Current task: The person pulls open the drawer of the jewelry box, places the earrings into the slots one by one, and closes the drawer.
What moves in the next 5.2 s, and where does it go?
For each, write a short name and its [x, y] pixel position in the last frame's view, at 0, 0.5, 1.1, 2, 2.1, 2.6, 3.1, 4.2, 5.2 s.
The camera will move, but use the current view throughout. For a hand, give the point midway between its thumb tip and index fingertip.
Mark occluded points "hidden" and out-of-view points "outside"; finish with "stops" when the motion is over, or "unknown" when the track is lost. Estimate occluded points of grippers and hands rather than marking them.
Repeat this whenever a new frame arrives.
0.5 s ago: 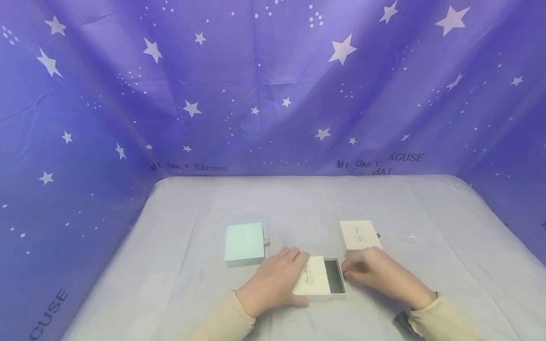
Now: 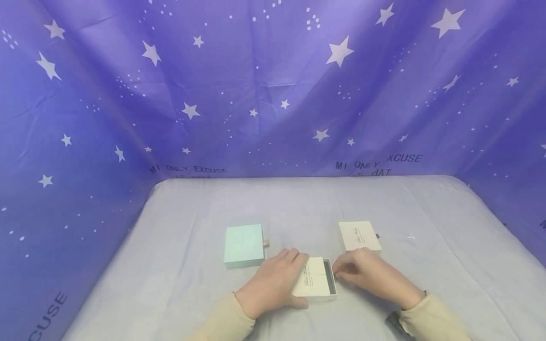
cream drawer jewelry box: [312, 278] [311, 278] [311, 278] [309, 263] [309, 259] [308, 243] stops
left hand: [315, 285] [315, 286] [315, 285] [312, 270] [312, 265] [309, 249] [311, 245] [256, 247] [256, 247]
right hand: [342, 277] [336, 278] [328, 263] [320, 269] [319, 264] [318, 252] [317, 245] [271, 243] [266, 252]

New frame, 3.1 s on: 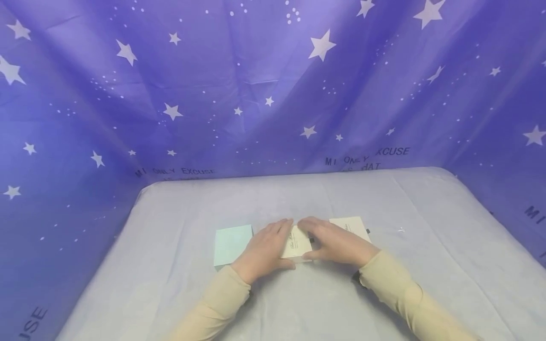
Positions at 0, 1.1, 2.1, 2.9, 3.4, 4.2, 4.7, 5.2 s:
mint green drawer jewelry box: [232, 245] [236, 248] [239, 247] [259, 261] [280, 282] [296, 287] stops
left hand: [301, 244] [245, 249] [245, 249] [266, 264] [287, 285] [302, 294] stops
right hand: [307, 243] [260, 244] [256, 253] [281, 267] [302, 287] [316, 294] [326, 275] [322, 286]

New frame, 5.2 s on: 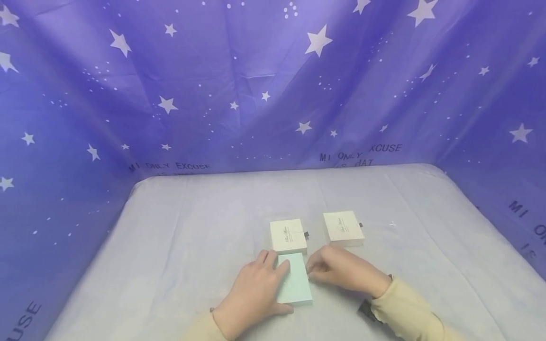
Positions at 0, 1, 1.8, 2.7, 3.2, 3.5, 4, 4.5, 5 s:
right hand: [316, 279] [345, 274] [351, 263] [388, 230] [402, 226] [403, 228] [399, 226] [399, 223] [399, 219]

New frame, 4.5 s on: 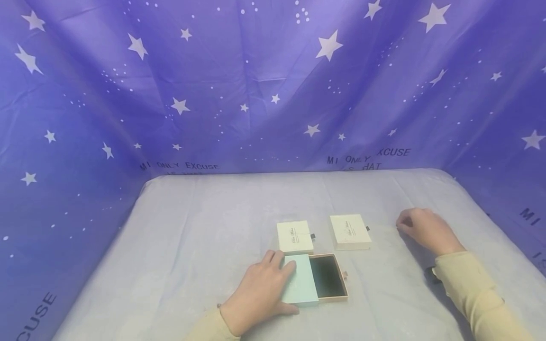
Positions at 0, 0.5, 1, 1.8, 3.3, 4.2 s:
small star earring: [398, 224] [397, 222] [397, 225] [398, 227] [381, 224] [357, 240]
right hand: [407, 228] [407, 223] [407, 228] [407, 230] [391, 227] [366, 244]

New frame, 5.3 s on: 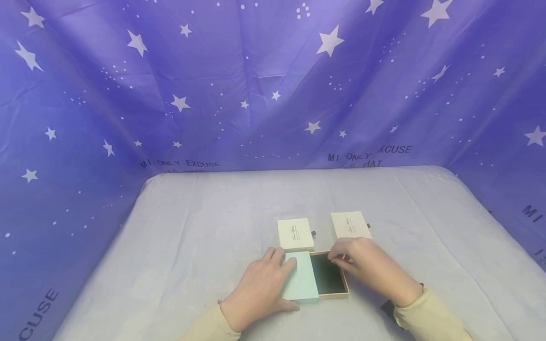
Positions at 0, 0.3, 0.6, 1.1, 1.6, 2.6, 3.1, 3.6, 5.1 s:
small star earring: [328, 260] [325, 266] [323, 269] stops
right hand: [340, 262] [335, 269] [333, 275] [332, 277] [336, 271] [382, 240] [393, 235] [400, 233] [408, 235]

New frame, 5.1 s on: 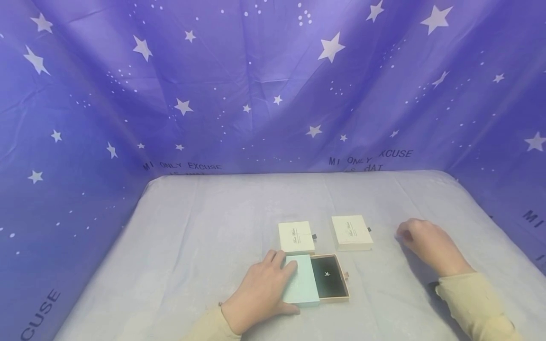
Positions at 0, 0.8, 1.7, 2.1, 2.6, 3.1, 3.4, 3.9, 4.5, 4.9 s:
small star earring: [397, 236] [382, 236] [359, 245] [344, 251] [328, 261] [317, 270] stops
right hand: [408, 239] [393, 240] [369, 251] [355, 256] [339, 266] [327, 276] stops

